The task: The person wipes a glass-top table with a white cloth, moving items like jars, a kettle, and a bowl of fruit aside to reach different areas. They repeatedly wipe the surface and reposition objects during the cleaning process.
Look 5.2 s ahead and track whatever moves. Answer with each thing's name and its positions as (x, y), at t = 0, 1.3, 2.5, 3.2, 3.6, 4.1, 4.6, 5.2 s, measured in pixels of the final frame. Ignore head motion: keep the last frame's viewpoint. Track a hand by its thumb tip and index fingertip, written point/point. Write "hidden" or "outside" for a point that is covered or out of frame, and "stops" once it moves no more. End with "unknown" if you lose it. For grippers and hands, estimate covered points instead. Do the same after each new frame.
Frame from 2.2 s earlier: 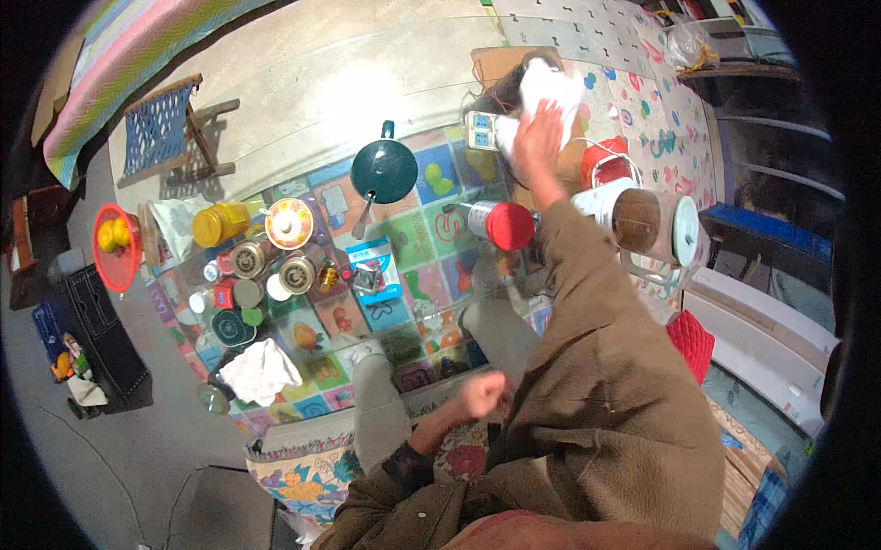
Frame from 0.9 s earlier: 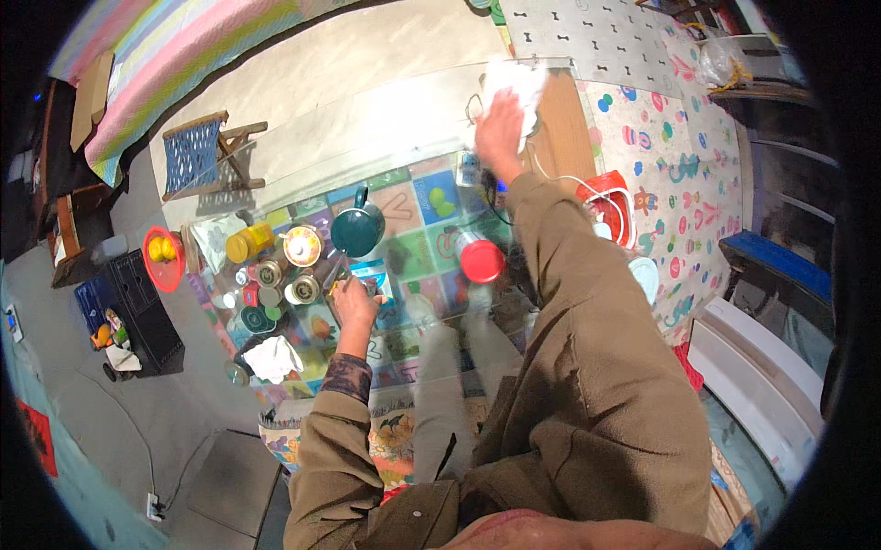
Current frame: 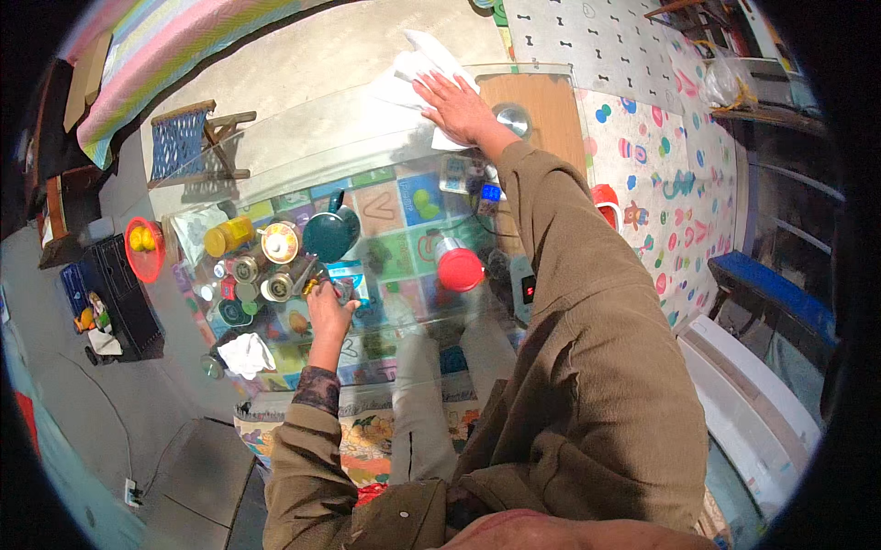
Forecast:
large white wiping cloth: (431, 82) (553, 101) (578, 217) (571, 183) (555, 111) (575, 195) (580, 211) (549, 123)
left hand: (355, 302)/(336, 299) (445, 224)/(418, 195) (441, 223)/(412, 197) (440, 223)/(412, 200) (443, 223)/(418, 198) (442, 224)/(418, 198) (443, 221)/(419, 198) (449, 216)/(421, 193)
right hand: (424, 112)/(416, 83) (567, 93)/(553, 94) (589, 187)/(576, 193) (582, 158)/(568, 165) (561, 109)/(547, 117) (587, 169)/(574, 177) (593, 182)/(590, 190) (534, 116)/(538, 88)

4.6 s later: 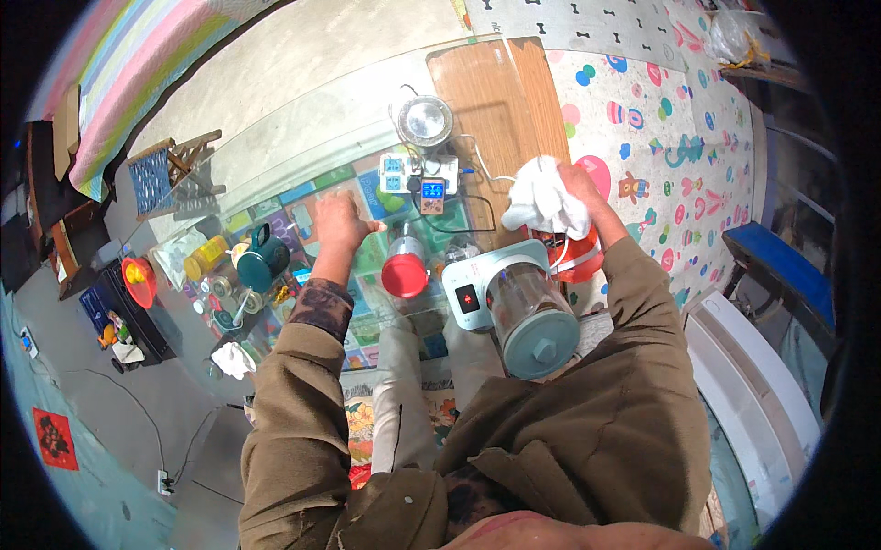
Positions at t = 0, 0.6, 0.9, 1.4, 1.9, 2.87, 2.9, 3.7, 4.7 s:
large white wiping cloth: (545, 198) (483, 106) (446, 88) (377, 191) (378, 288) (363, 247) (355, 237) (267, 275) (266, 329)
dark teal mug: (260, 263) (260, 263) (260, 263) (260, 263) (272, 253) (432, 220) stops
left hand: (379, 230)/(352, 210) (385, 224)/(355, 203) (393, 220)/(364, 197) (338, 297)/(316, 293) (311, 253)/(263, 231) (362, 311)/(330, 283) (349, 325)/(322, 301) (291, 393)/(279, 387) (195, 322)/(171, 306)
right hand: (557, 164)/(557, 171) (465, 101)/(464, 67) (393, 75)/(412, 42) (339, 203)/(336, 170) (375, 324)/(356, 303) (358, 271)/(346, 247) (352, 257)/(337, 234) (275, 297)/(256, 280) (275, 354)/(258, 340)

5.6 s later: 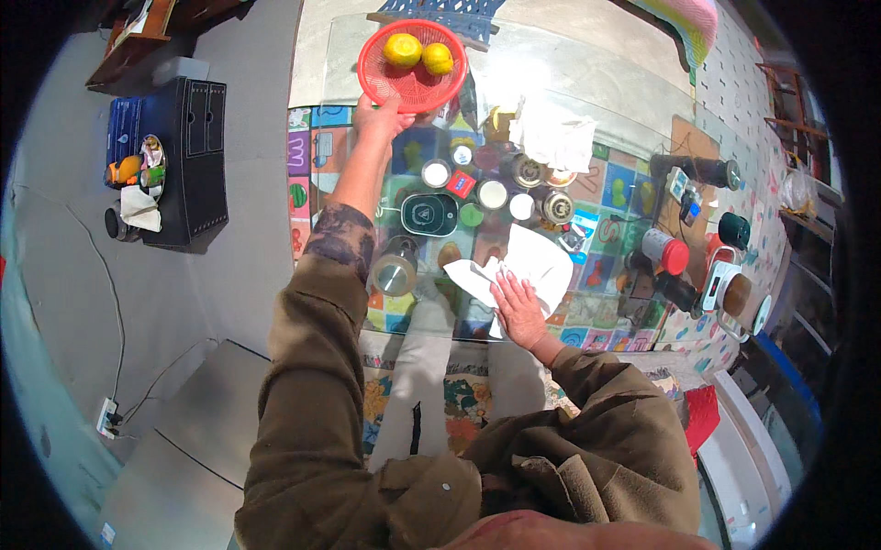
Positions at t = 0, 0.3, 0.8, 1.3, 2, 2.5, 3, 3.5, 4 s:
large white wiping cloth: (518, 275) (515, 275) (473, 163) (470, 37) (488, 108) (456, 138) (385, 116) (399, 80) (446, 269)
red basket of yellow fruit: (412, 67) (503, 110) (578, 130) stops
left hand: (397, 95)/(389, 90) (481, 132)/(469, 118) (442, 239)/(437, 211) (360, 395)/(360, 387) (409, 381)/(408, 372) (426, 381)/(425, 374) (421, 370)/(418, 362) (411, 357)/(407, 355) (441, 380)/(436, 380)
right hand: (497, 311)/(493, 285) (495, 312)/(490, 286) (457, 182)/(454, 151) (428, 23)/(442, 5) (473, 132)/(475, 103) (435, 170)/(431, 136) (374, 144)/(359, 119) (372, 105)/(365, 82) (441, 291)/(428, 272)

